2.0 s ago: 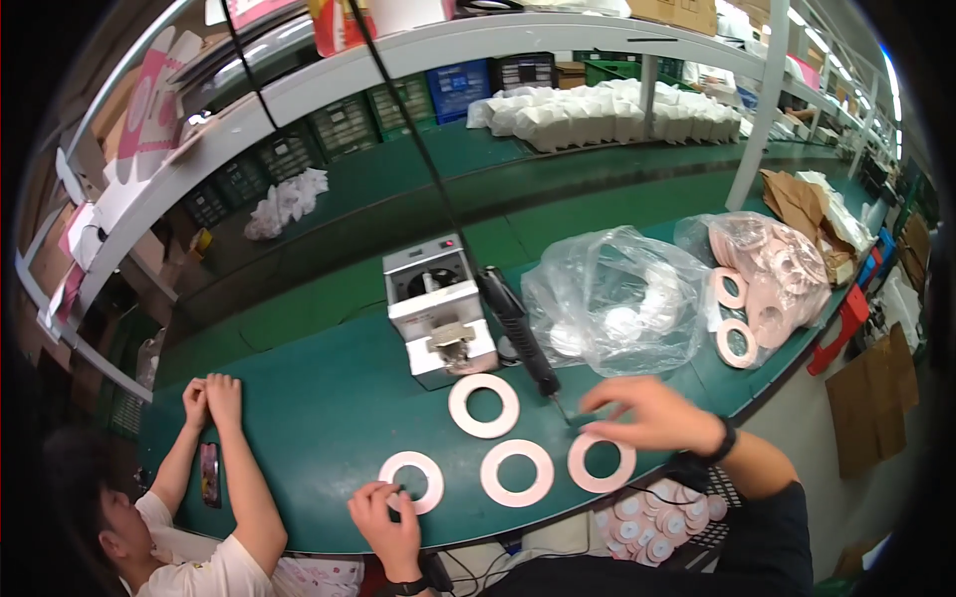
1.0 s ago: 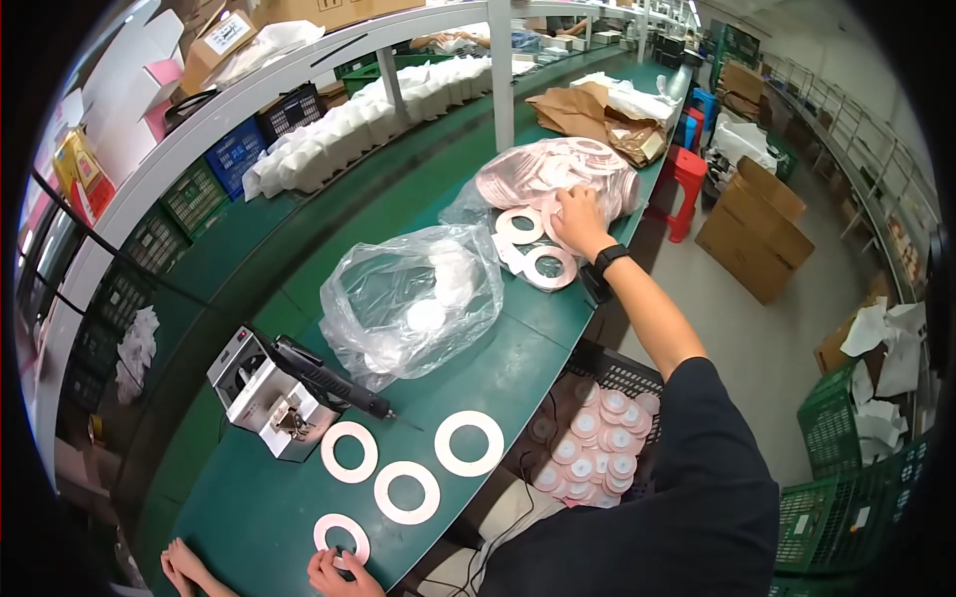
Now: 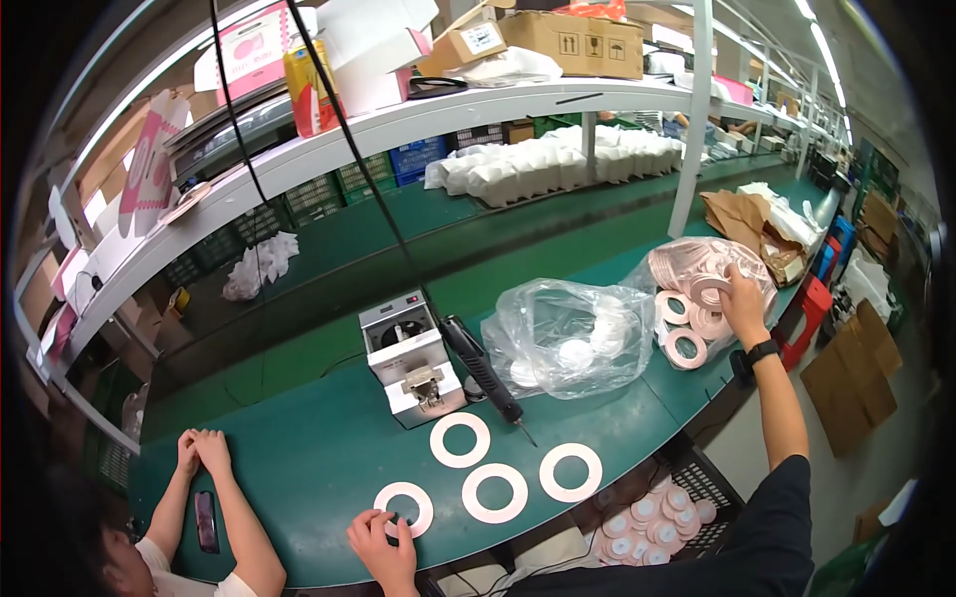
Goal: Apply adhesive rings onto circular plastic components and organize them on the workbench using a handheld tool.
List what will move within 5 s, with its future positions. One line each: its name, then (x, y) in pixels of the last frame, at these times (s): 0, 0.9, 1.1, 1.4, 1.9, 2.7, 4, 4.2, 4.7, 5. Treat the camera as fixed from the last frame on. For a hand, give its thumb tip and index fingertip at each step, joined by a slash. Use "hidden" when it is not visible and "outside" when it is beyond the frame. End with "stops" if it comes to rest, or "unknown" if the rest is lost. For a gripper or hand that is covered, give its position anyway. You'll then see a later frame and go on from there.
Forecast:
pink plastic ring: (403, 509) (403, 509) (403, 509) (403, 509) (403, 509) (403, 509) (398, 516) (376, 523) stops
pink plastic ring: hidden hidden hidden hidden (378, 412) (354, 404) (370, 401) stops
pink plastic ring: hidden hidden hidden hidden hidden (348, 405) (336, 451) (336, 451) (350, 440) (345, 441)
pink plastic ring: hidden hidden hidden hidden hidden (361, 391) (399, 453) stops
pink plastic ring: (717, 290) (341, 438) (359, 442) (363, 429) (366, 428) (350, 400) (421, 484) (435, 498) (453, 533) (443, 525)
right hand: (724, 292)/(728, 277) (359, 424)/(348, 424) (382, 431)/(365, 430) (395, 422)/(356, 408) (404, 435)/(365, 431) (357, 407)/(353, 399) (450, 476)/(406, 476) (468, 507)/(414, 493) (474, 566)/(431, 527) (456, 556)/(435, 517)

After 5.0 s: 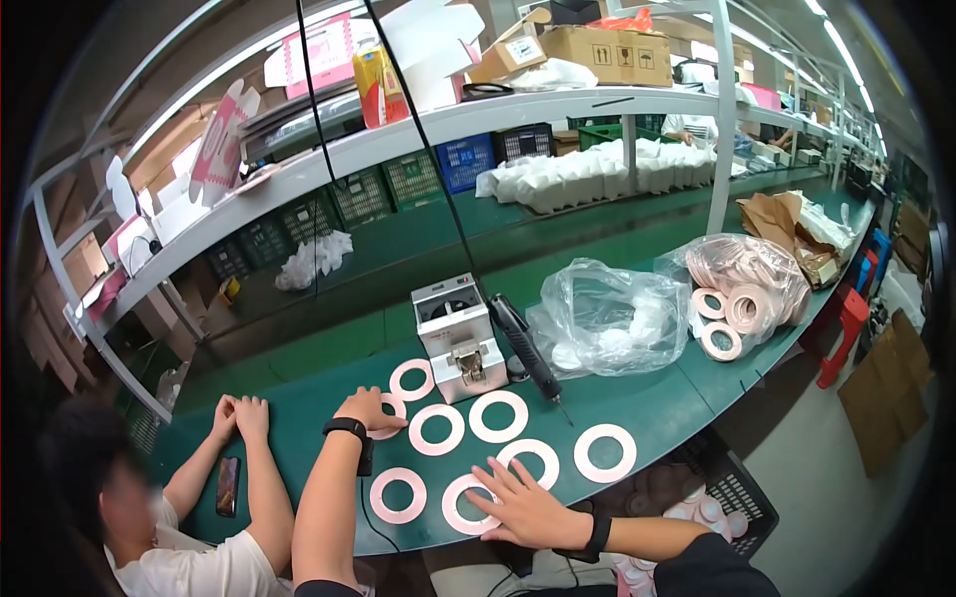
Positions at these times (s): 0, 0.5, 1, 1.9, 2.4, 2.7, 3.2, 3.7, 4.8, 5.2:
pink plastic ring: (384, 415) (375, 397) (379, 407) (353, 400) (372, 412) (383, 414) stops
pink plastic ring: (605, 452) (605, 452) (605, 452) (605, 452) (605, 452) (605, 452) (605, 452) (587, 455) (581, 449) (581, 449)
left hand: (407, 427)/(373, 397) (377, 393)/(368, 392) (394, 437)/(376, 424) (336, 401)/(336, 410) (379, 433)/(355, 417) (395, 460)/(375, 436) (456, 522)/(433, 491) stops
right hand: (480, 536)/(465, 492) (481, 534)/(473, 491) (481, 529)/(473, 487) (475, 531)/(471, 489) (475, 531)/(473, 490) (478, 520)/(471, 490) (485, 531)/(471, 488) (576, 501)/(574, 452) (594, 331)/(575, 298) (638, 315)/(638, 296)

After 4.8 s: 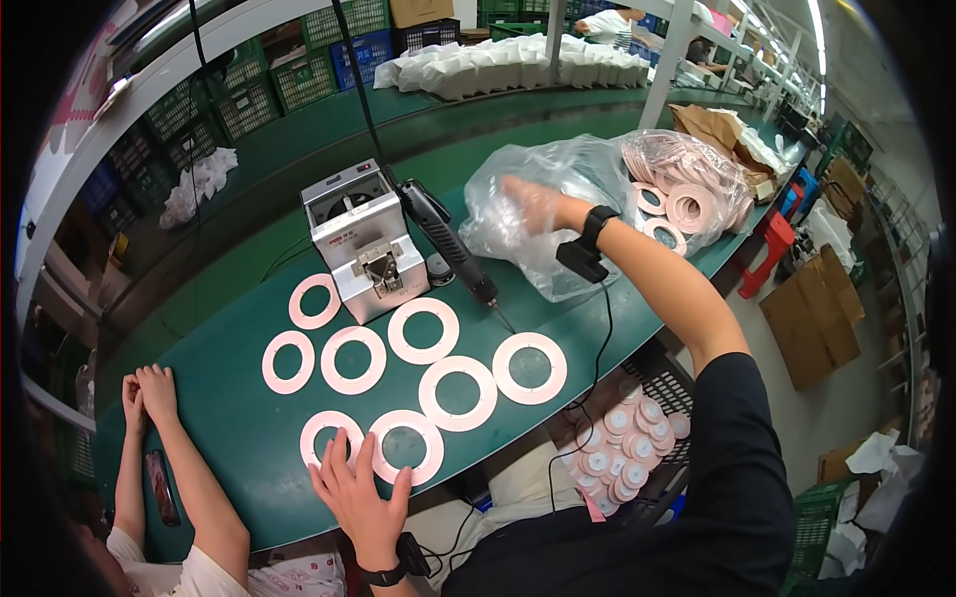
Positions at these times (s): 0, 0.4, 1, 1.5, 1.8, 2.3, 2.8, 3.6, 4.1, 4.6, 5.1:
clear plastic bag: (547, 209) (544, 213) (549, 198) (555, 193) (567, 197) (564, 194) (569, 197) (563, 199) (553, 211) stops
white plastic disc: hidden hidden hidden hidden hidden hidden hidden hidden (474, 462) (404, 454) (403, 447)
white plastic disc: hidden (564, 212) hidden hidden hidden (584, 188) (592, 186) (598, 205) (514, 435) (493, 419) (497, 423)
right hand: (517, 228)/(494, 191) (567, 210)/(565, 190) (559, 215)/(550, 197) (558, 203)/(560, 172) (569, 211)/(578, 176) (572, 216)/(576, 176) (578, 196)/(587, 176) (584, 202)/(587, 176) (495, 454)/(489, 421) (473, 422)/(470, 388) (500, 457)/(484, 415)

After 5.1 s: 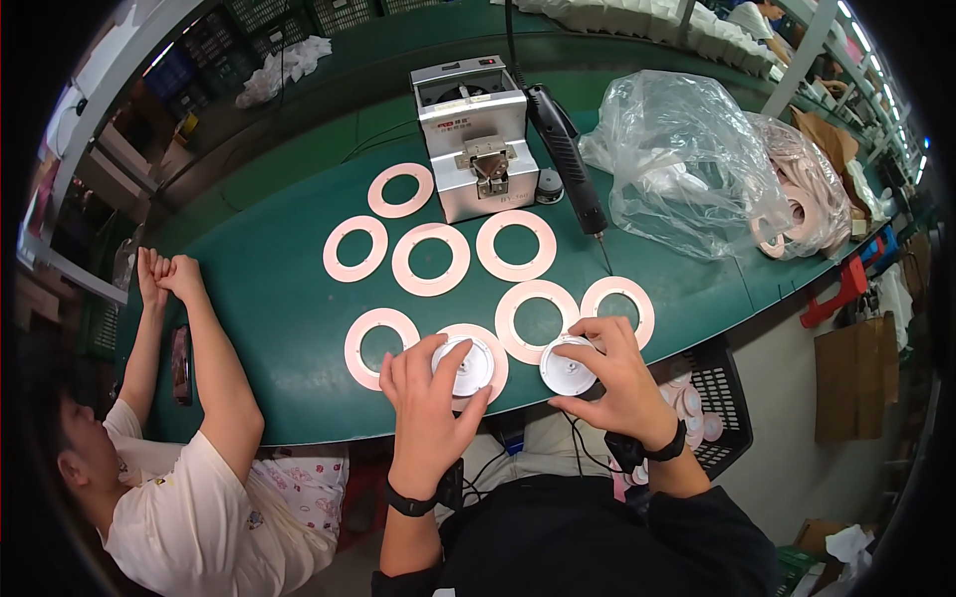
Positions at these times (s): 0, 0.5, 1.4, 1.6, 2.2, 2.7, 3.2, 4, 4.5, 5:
white plastic disc: (569, 366) (572, 368) (599, 419) (612, 415) (619, 319) stops
white plastic disc: hidden hidden (587, 425) (563, 430) (593, 406) (592, 405) (593, 405) (555, 365) (544, 331) (547, 331)
left hand: (482, 394)/(468, 348) (478, 396)/(472, 334) (592, 444)/(599, 368) (588, 456)/(588, 376) (592, 430)/(601, 374) (591, 424)/(598, 372) (592, 424)/(599, 370) (571, 418)/(530, 352) (542, 415)/(535, 385) (540, 415)/(535, 386)
right hand: (559, 403)/(560, 354) (559, 404)/(563, 357) (613, 436)/(571, 389) (630, 443)/(592, 400) (607, 360)/(622, 319) (613, 352)/(624, 315) (641, 355)/(618, 330) (565, 395)/(538, 333) (534, 374)/(539, 307) (542, 377)/(543, 307)

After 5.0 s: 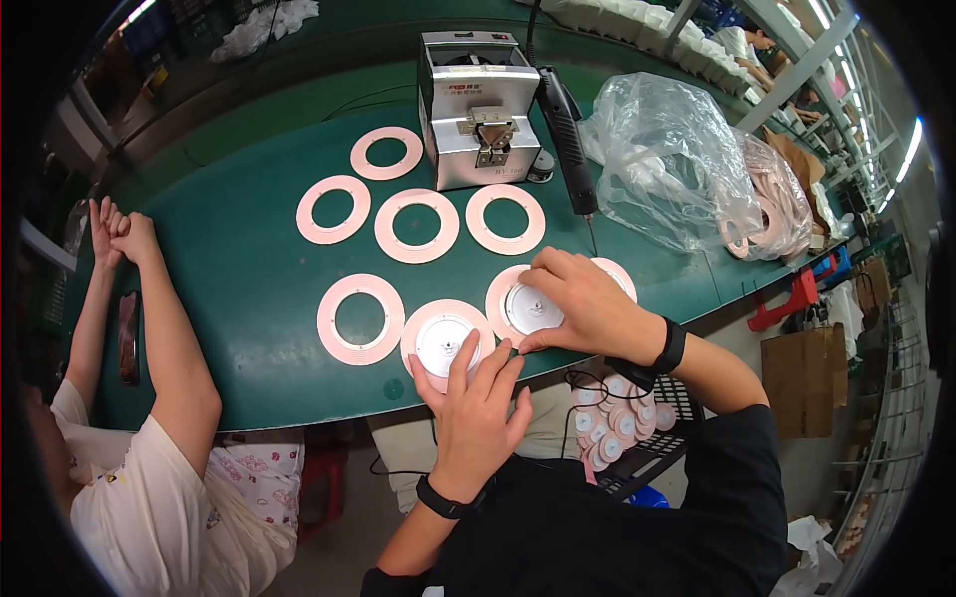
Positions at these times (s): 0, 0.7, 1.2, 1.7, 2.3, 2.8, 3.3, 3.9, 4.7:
clear plastic bag: (666, 158) (666, 158) (666, 158) (666, 158) (654, 158) (646, 152) (649, 157) (643, 153) (641, 147)
right hand: (525, 353)/(528, 282) (547, 345)/(510, 291) (539, 350)/(506, 296) (601, 211)/(604, 193) (625, 192)/(627, 167) (631, 161)/(637, 133) (656, 172)/(668, 156) (619, 150)/(627, 137) (621, 147)/(619, 141)

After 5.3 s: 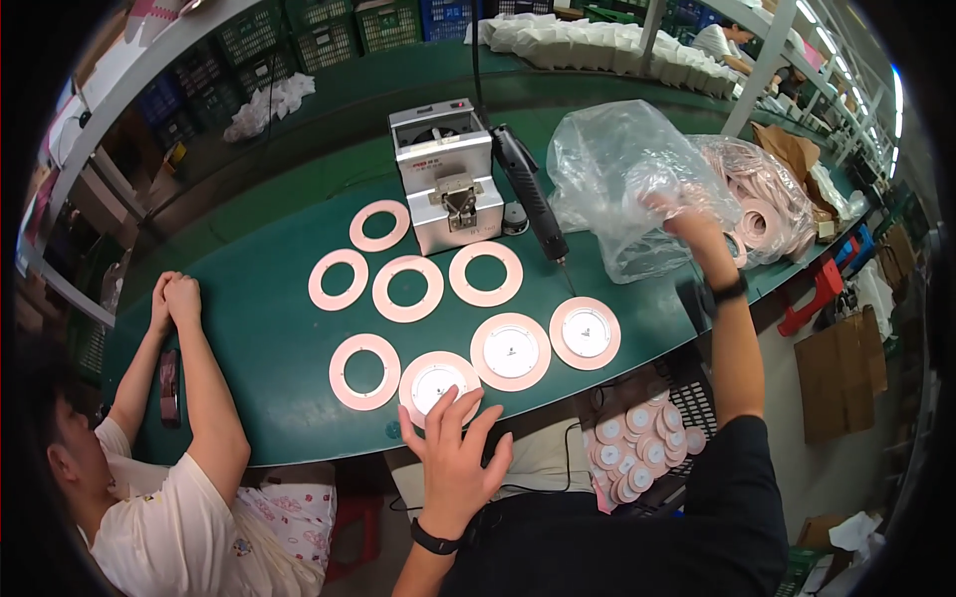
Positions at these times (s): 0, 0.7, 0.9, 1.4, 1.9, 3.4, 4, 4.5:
clear plastic bag: (636, 185) (647, 267) (658, 252) (649, 234) (728, 183) (610, 175) stops
white plastic disc: (657, 206) (632, 225) (646, 181) (618, 169) (679, 167) (481, 272) (489, 262) (490, 258)
left hand: (506, 443)/(496, 411) (524, 445)/(502, 390) (542, 448)/(531, 401) (523, 460)/(516, 430) (523, 464)/(516, 436) (371, 394)/(346, 363) (389, 396)/(344, 361) (390, 396)/(345, 362)
right hand: (643, 202)/(648, 199) (622, 239)/(622, 221) (663, 220)/(659, 191) (625, 200)/(617, 176) (691, 182)/(692, 161) (488, 289)/(491, 274) (488, 287)/(499, 243) (491, 282)/(490, 236)

